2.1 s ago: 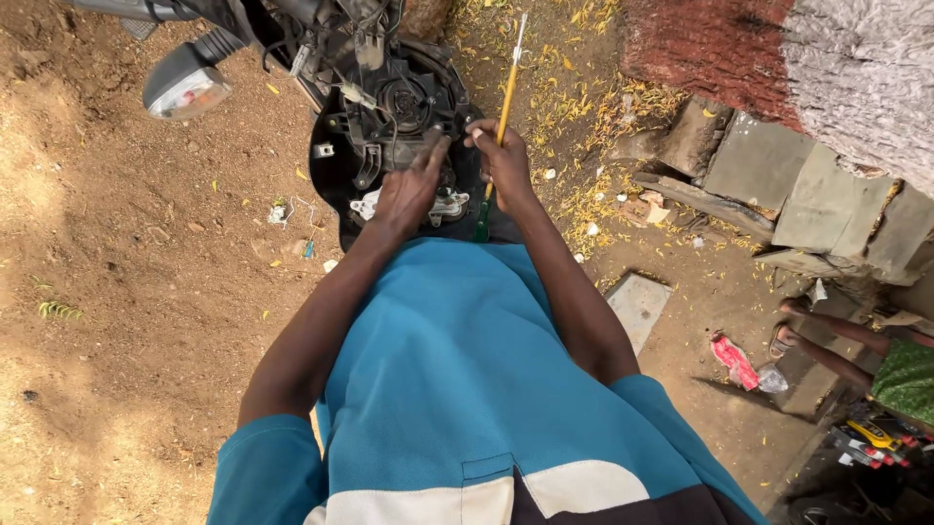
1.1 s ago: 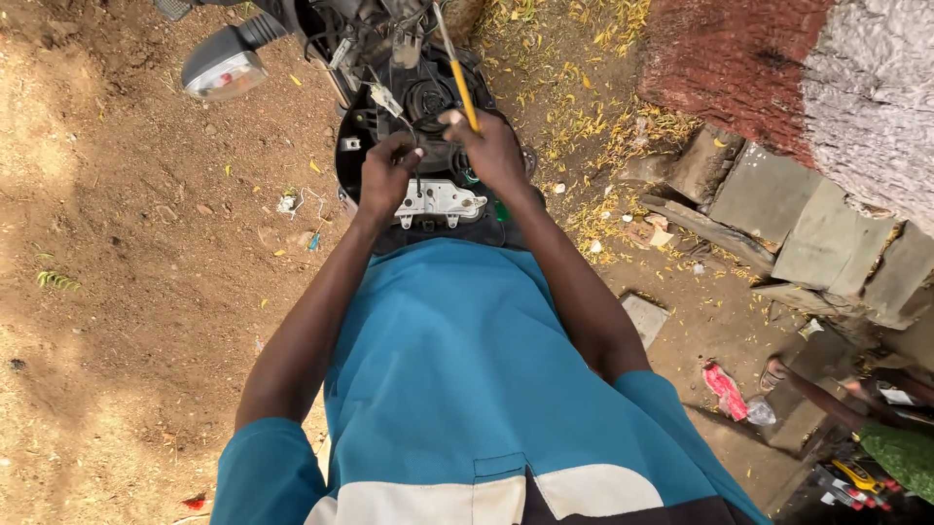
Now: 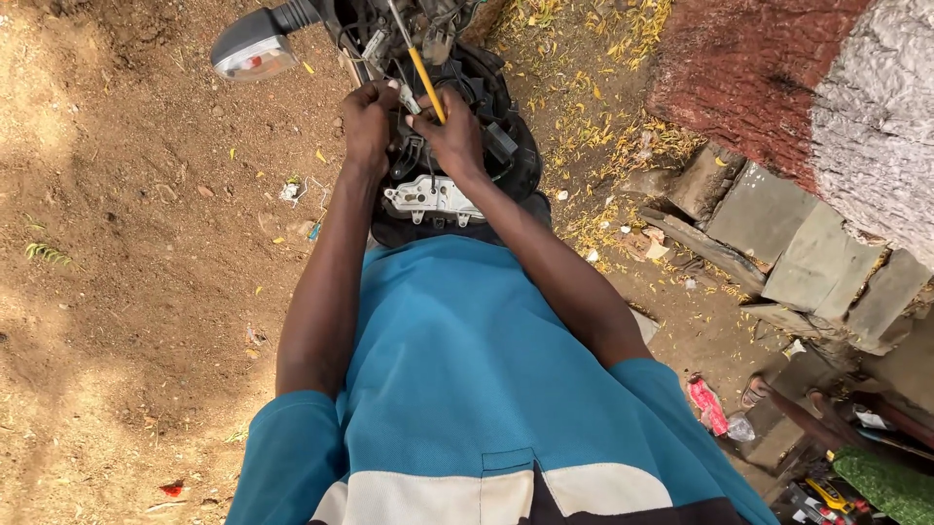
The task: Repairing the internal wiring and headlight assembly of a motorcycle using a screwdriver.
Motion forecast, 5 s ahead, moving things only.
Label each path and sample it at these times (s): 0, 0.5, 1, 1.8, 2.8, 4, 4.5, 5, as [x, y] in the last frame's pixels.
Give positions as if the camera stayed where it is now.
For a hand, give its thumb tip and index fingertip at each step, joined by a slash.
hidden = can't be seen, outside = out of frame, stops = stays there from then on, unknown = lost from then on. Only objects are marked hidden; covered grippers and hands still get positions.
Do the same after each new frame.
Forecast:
long yellow screwdriver with green handle: [438, 109] [435, 104] [419, 125] [414, 123] [413, 116] [419, 120] [597, 114] [546, 177]
white wire connector: [407, 99] [407, 89] [400, 96] [389, 106] [391, 103] [397, 114] [428, 111] [428, 111]
left hand: [394, 81]/[402, 95] [401, 86]/[410, 92] [393, 104]/[396, 108] [384, 105]/[393, 105] [377, 100]/[383, 92] [386, 103]/[393, 105] [368, 95]/[364, 84] [431, 134]/[436, 123]
right hand: [410, 119]/[427, 106] [413, 102]/[409, 106] [406, 115]/[418, 128] [402, 117]/[407, 126] [394, 111]/[397, 111] [399, 121]/[408, 124] [568, 110]/[569, 108] [536, 175]/[536, 174]

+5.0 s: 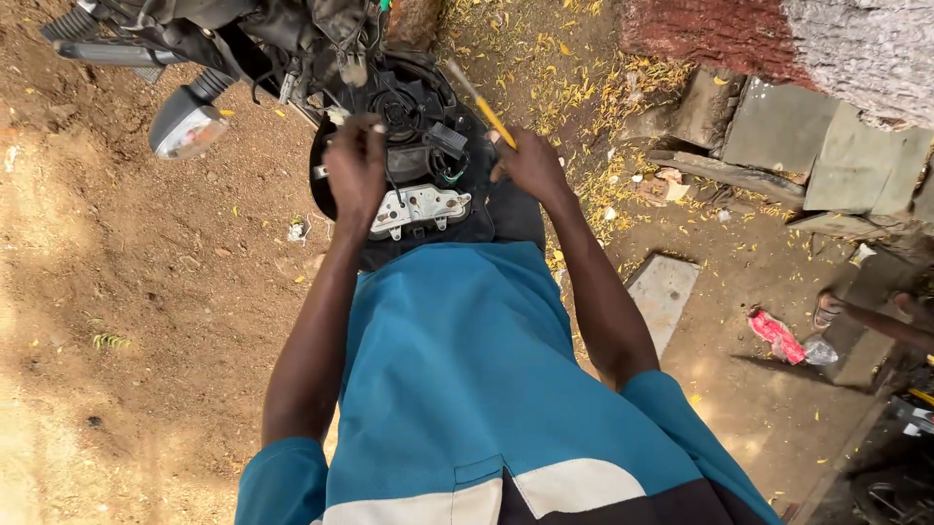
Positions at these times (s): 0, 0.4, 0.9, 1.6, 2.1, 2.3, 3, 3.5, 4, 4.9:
long yellow screwdriver with green handle: [505, 137] [501, 133] [528, 113] [490, 108] [531, 101] [526, 95] [514, 89] [468, 65] [444, 65] [443, 57]
black wire connector: [445, 139] [445, 139] [429, 146] [451, 112] [506, 86] [503, 80] [489, 75] [430, 66] [407, 52] [404, 47]
left hand: [368, 131]/[372, 118] [445, 178]/[442, 168] [427, 136]/[430, 147] [424, 106]/[429, 119] [373, 72]/[327, 47] [380, 68]/[324, 30] [352, 16]/[334, 20] [379, 40]/[386, 40] [375, 25]/[384, 35] [382, 26]/[387, 52]
right hand: [492, 138]/[495, 137] [481, 136]/[483, 148] [509, 117]/[495, 113] [446, 132]/[449, 103] [518, 85]/[518, 90] [518, 81]/[513, 89] [501, 70]/[492, 73] [422, 83]/[433, 47] [399, 68]/[415, 39] [396, 59]/[419, 42]

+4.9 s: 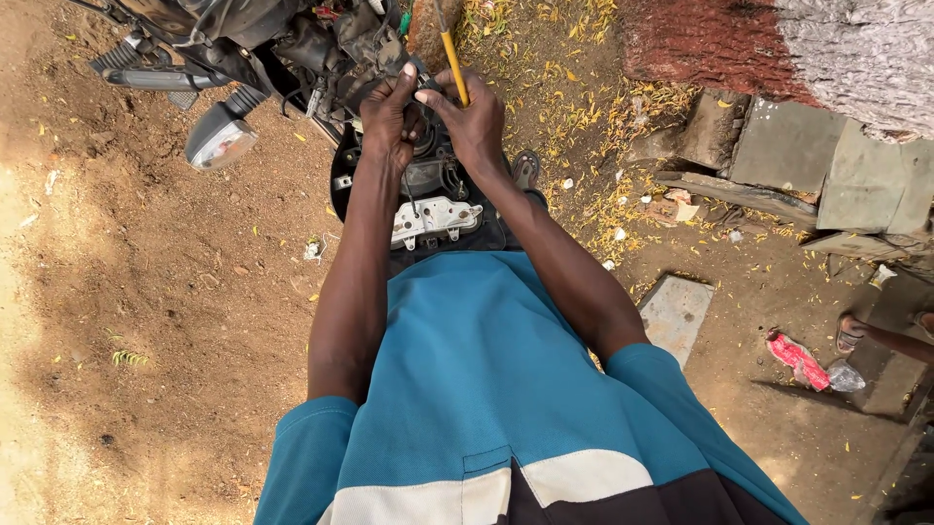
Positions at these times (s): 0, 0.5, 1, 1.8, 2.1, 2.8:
right hand: [419, 96]/[441, 82] [421, 103]/[441, 89] [430, 121]/[441, 86] stops

